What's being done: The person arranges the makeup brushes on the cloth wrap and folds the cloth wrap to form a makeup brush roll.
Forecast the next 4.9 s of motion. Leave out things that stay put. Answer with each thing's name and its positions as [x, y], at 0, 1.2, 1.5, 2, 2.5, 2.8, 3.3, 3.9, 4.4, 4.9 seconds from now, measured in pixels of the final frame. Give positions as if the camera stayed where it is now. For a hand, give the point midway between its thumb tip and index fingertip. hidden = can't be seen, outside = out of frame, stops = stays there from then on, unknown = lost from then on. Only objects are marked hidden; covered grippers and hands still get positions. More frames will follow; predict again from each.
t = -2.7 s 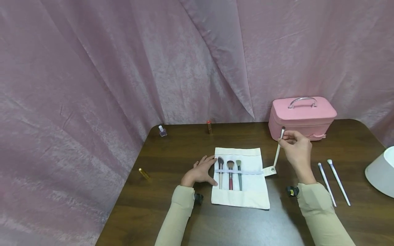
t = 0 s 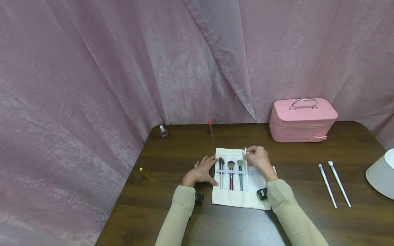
thin white brush with dark tip: [246, 166] [247, 172] [247, 174] [246, 176] stops
right hand: [243, 155] [244, 161] [244, 163] [244, 165] [245, 168] [246, 168] [246, 159] [263, 151] [283, 153] [305, 159]

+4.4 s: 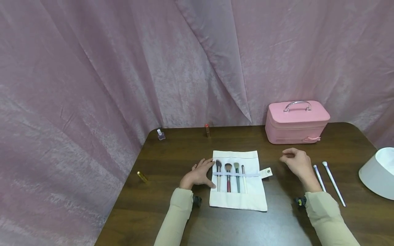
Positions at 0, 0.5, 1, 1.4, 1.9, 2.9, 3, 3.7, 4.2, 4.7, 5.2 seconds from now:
lavender brush with small head: [323, 185] [323, 186] [323, 186] [321, 185] [320, 183] [300, 166] [297, 164] [276, 149] [263, 149] [250, 151] [248, 156]
right hand: [279, 155] [300, 160] [313, 168] [315, 172] [310, 170] [292, 152] [291, 149] [274, 139] [260, 139] [249, 142] [247, 145]

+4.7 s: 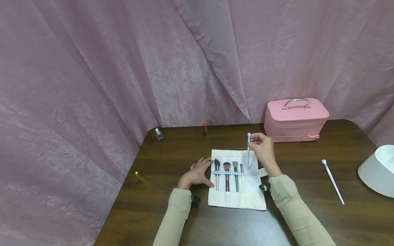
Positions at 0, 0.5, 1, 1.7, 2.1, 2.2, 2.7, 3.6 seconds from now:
lavender brush with small head: [249, 150] [247, 155] [246, 163] [248, 170] [249, 173] [249, 174] [249, 177] [250, 178]
right hand: [247, 141] [245, 144] [243, 150] [244, 157] [245, 159] [246, 159] [246, 164] [250, 154]

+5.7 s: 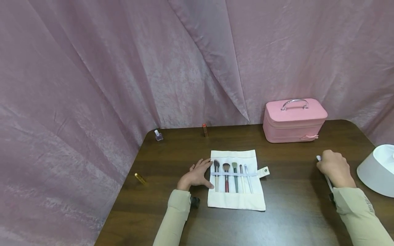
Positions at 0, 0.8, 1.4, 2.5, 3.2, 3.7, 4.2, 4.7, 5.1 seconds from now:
lavender brush with wide white head: [327, 178] [303, 161] [285, 147] [253, 152] [253, 164] [254, 173] [255, 177] stops
right hand: [320, 165] [298, 147] [285, 135] [252, 141] [250, 152] [251, 159] [254, 163] [252, 168] [251, 168]

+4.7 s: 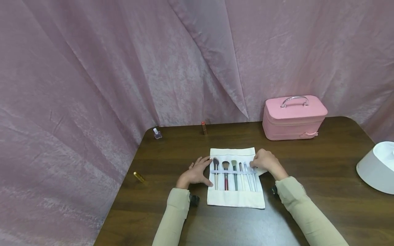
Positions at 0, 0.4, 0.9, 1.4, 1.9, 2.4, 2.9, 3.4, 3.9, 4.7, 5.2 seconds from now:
lavender brush with small head: [248, 177] [248, 177] [248, 177] [248, 177] [248, 177] [249, 174] [249, 167] [245, 166] stops
lavender brush with wide white head: [254, 178] [254, 178] [254, 178] [254, 178] [254, 178] [254, 173] [253, 166] [246, 162] [242, 160] stops
cream-handled brush with dark bristles: [216, 174] [216, 174] [216, 174] [216, 174] [216, 174] [217, 178] [222, 182] [229, 190] [237, 193] [238, 194] [234, 190]
red-handled powder brush: [226, 176] [226, 176] [226, 176] [226, 176] [226, 176] [228, 177] [233, 179] [237, 183] [240, 182] stops
left hand: [211, 171] [211, 171] [212, 156] [229, 146] [232, 149] [226, 151] [221, 157] [211, 169] [213, 182] [216, 195] [219, 191]
right hand: [252, 166] [250, 166] [245, 160] [227, 188] [220, 203] [226, 208] [237, 209] [249, 208] [258, 201] [259, 196] [257, 190]

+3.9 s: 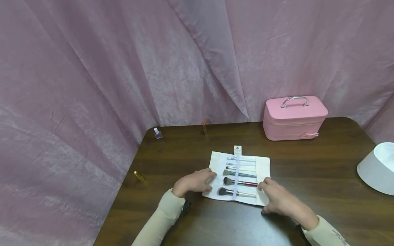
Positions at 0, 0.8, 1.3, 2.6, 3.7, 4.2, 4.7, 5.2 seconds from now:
white cloth brush wrap: [238, 177] [239, 178] [240, 175] [240, 170] stops
left hand: [212, 182] [216, 195] [219, 191] [217, 170] [229, 181] [229, 183] [228, 180] [227, 171]
right hand: [258, 201] [259, 196] [257, 191] [260, 170] [257, 168] [246, 179] [251, 176] [249, 173]

